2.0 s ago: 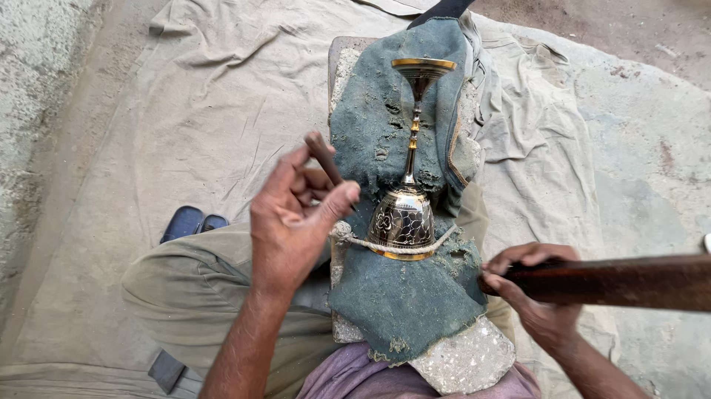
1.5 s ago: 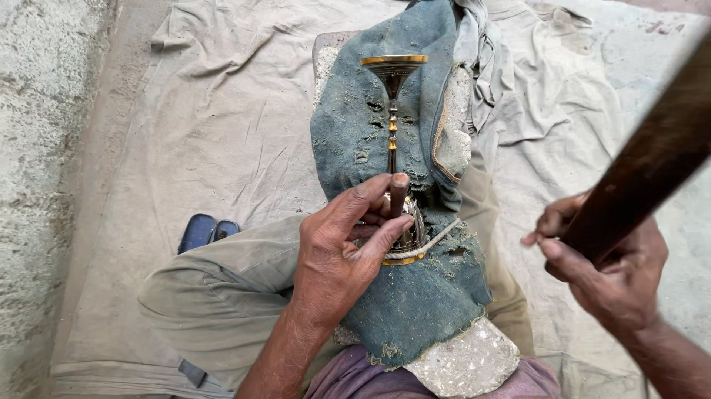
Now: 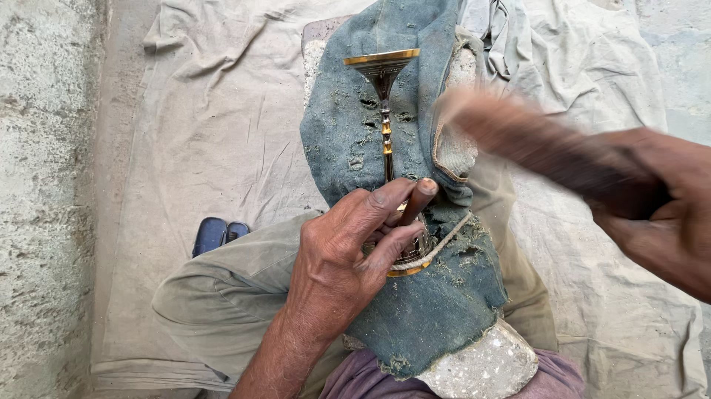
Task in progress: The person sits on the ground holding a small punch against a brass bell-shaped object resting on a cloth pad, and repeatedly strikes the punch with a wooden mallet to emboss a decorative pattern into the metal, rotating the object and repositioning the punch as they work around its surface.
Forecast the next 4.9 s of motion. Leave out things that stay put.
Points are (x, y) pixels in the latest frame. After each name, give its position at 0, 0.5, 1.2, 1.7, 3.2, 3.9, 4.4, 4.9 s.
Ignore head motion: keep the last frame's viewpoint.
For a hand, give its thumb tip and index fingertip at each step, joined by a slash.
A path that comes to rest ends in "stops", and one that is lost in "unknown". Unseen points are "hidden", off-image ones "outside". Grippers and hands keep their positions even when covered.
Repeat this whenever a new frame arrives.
small brown punch: (416, 204) (417, 200) (416, 203) (410, 197) (415, 199) (418, 197) (417, 202) (406, 193)
wooden mallet stick: (555, 153) (625, 115) (553, 164) (672, 84) (645, 78) (666, 73) (680, 82) (576, 128)
left hand: (419, 235)/(411, 181) (419, 231)/(412, 176) (420, 232)/(414, 181) (418, 231)/(407, 176) (418, 231)/(410, 175) (421, 229)/(408, 177) (418, 232)/(411, 180) (415, 219)/(403, 168)
right hand: (601, 206)/(590, 159) (613, 193)/(626, 164) (623, 204)/(603, 166) (602, 187)/(591, 158) (623, 182)/(624, 164) (638, 178)/(623, 139) (646, 197)/(637, 155) (640, 184)/(642, 134)

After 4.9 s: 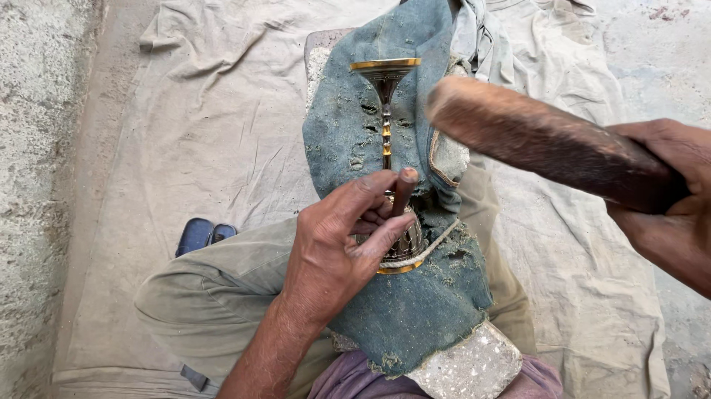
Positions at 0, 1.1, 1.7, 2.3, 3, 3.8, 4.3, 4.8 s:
small brown punch: (402, 194) (413, 192) (412, 191) (415, 192) (416, 189) (407, 195) (410, 188) (387, 187)
wooden mallet stick: (555, 144) (565, 118) (561, 134) (529, 172) (568, 147) (543, 162) (534, 170) (559, 120)
left hand: (410, 220)/(400, 170) (415, 225)/(408, 173) (416, 224)/(409, 172) (416, 224)/(409, 172) (418, 224)/(408, 171) (413, 225)/(405, 174) (411, 216)/(408, 164) (400, 218)/(384, 170)
right hand: (611, 196)/(612, 152) (587, 180)/(594, 148) (589, 198)/(593, 153) (602, 217)/(575, 182) (606, 203)/(584, 165) (599, 182)/(594, 145) (603, 217)/(581, 181) (581, 192)/(589, 141)

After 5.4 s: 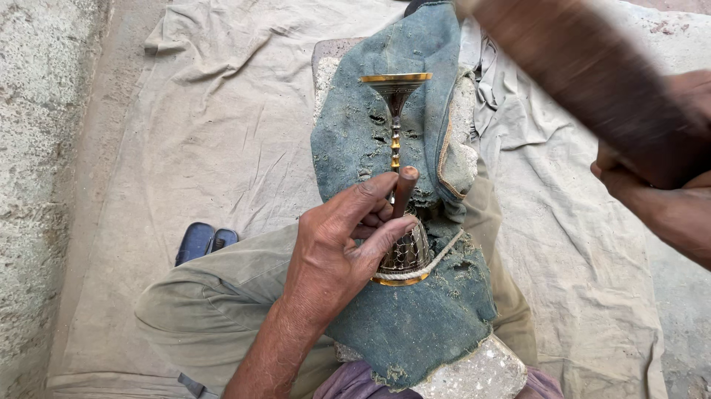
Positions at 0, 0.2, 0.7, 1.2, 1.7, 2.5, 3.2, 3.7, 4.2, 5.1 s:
small brown punch: (403, 194) (403, 194) (405, 195) (401, 199) (433, 192) (428, 177) stops
wooden mallet stick: (589, 83) (540, 121) (528, 154) (525, 156) (639, 105) (502, 164) (493, 177) (527, 140) (502, 172) (519, 146)
left hand: (412, 228)/(399, 177) (412, 226)/(399, 174) (411, 228)/(400, 176) (408, 228)/(399, 177) (435, 223)/(429, 171) (426, 211)/(426, 165) stops
right hand: (595, 173)/(600, 150) (602, 178)/(590, 131) (613, 186)/(588, 154) (604, 193)/(588, 149) (584, 193)/(601, 160) (548, 218)/(542, 181) (558, 229)/(547, 205) (541, 207)/(544, 182) (564, 225)/(549, 201) (549, 211)/(552, 186)

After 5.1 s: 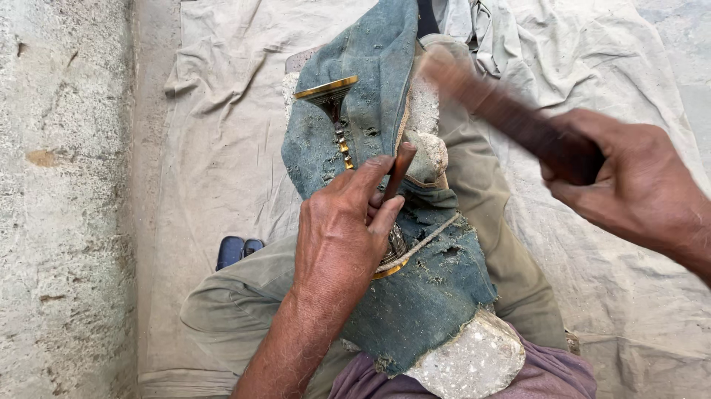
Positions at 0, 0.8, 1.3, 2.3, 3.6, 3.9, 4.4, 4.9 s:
wooden mallet stick: (511, 117) (508, 128) (550, 91) (524, 94) (503, 118) (568, 61) (516, 137) (517, 106)
left hand: (402, 205)/(393, 161) (402, 206)/(390, 159) (400, 206)/(389, 160) (399, 207)/(383, 159) stops
right hand: (554, 181)/(553, 154) (566, 181)/(561, 153) (568, 187)/(565, 155) (548, 168)/(545, 136) (580, 168)/(565, 125) (552, 142)/(553, 94) (610, 174)/(577, 141) (563, 164)/(553, 116)

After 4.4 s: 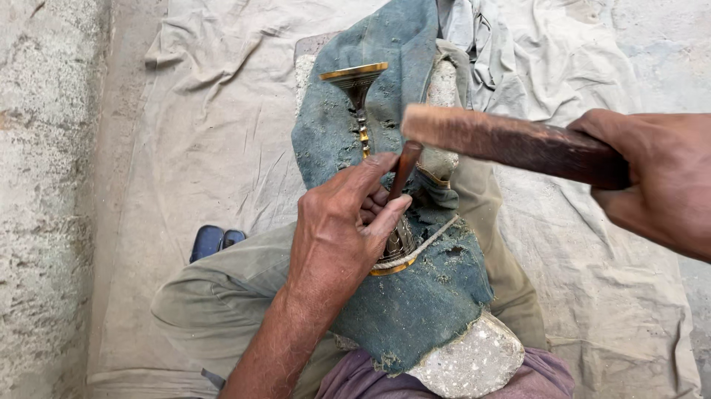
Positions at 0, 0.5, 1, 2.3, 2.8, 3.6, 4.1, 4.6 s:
small brown punch: (403, 172) (402, 171) (404, 174) (306, 188) (360, 205) (374, 211) stops
wooden mallet stick: (517, 145) (527, 113) (574, 88) (617, 186) (647, 139) (520, 144) (534, 107) (542, 85)
left hand: (406, 204)/(391, 152) (407, 206)/(398, 154) (407, 206)/(396, 154) (336, 213)/(305, 170) (382, 229)/(360, 192) (393, 231)/(364, 200) (391, 230)/(366, 196) (392, 230)/(369, 195)
right hand: (602, 186)/(574, 153) (566, 173)/(561, 126) (576, 176)/(589, 148) (540, 245)/(550, 225) (572, 227)/(601, 185) (580, 170)/(549, 122) (600, 176)/(569, 115) (597, 181)/(556, 128)

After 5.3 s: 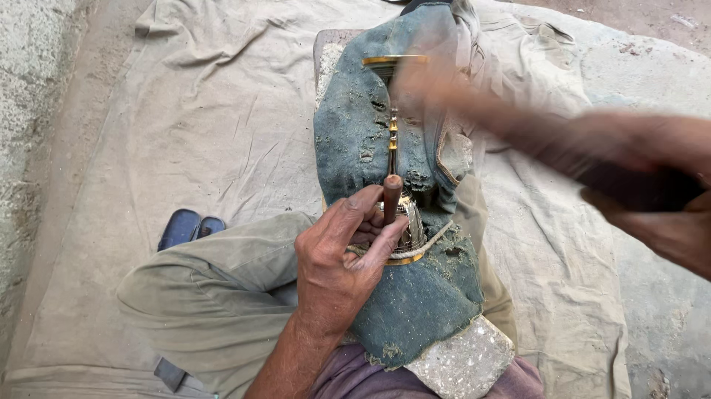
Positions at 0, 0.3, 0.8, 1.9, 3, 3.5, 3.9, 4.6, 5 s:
small brown punch: (391, 201) (386, 203) (383, 203) (305, 217) hidden hidden hidden hidden hidden
wooden mallet stick: (544, 140) (533, 146) (620, 79) (542, 288) hidden hidden hidden (543, 292) (517, 284)
left hand: (402, 226)/(385, 189) (400, 225)/(381, 189) (398, 228)/(381, 190) (328, 228)/(305, 203) (475, 373)/(487, 387) outside/(495, 398) (481, 398)/(481, 397) (415, 255)/(352, 195) (394, 264)/(362, 197)
right hand: (565, 196)/(551, 134) (566, 196)/(555, 133) (567, 188)/(561, 134) (522, 302)/(520, 275) (533, 362)/(519, 328) unknown

